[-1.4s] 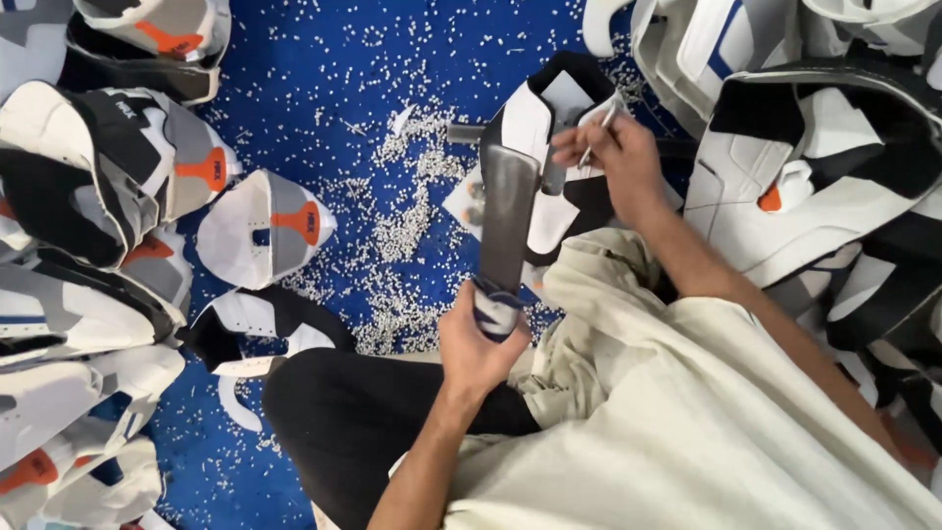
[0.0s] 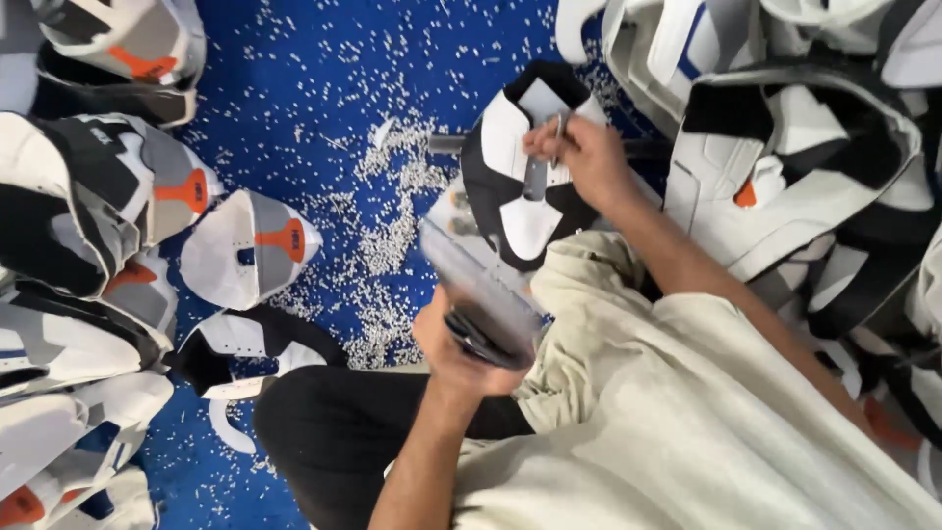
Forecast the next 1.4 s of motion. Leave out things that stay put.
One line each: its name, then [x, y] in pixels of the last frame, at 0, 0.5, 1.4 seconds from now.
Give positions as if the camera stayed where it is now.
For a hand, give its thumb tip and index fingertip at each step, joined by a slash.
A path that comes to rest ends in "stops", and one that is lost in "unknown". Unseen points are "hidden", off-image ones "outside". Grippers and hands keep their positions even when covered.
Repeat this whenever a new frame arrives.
flat metal striking bar with wrapped handle: [480, 294] [471, 264] [513, 215]
thin metal hole punch: [559, 135] [564, 119] [572, 119]
left hand: [519, 313]/[486, 297] [520, 327]/[479, 288] [521, 291]/[488, 267]
right hand: [550, 137]/[544, 140] [557, 111]/[549, 122] [567, 126]/[548, 115]

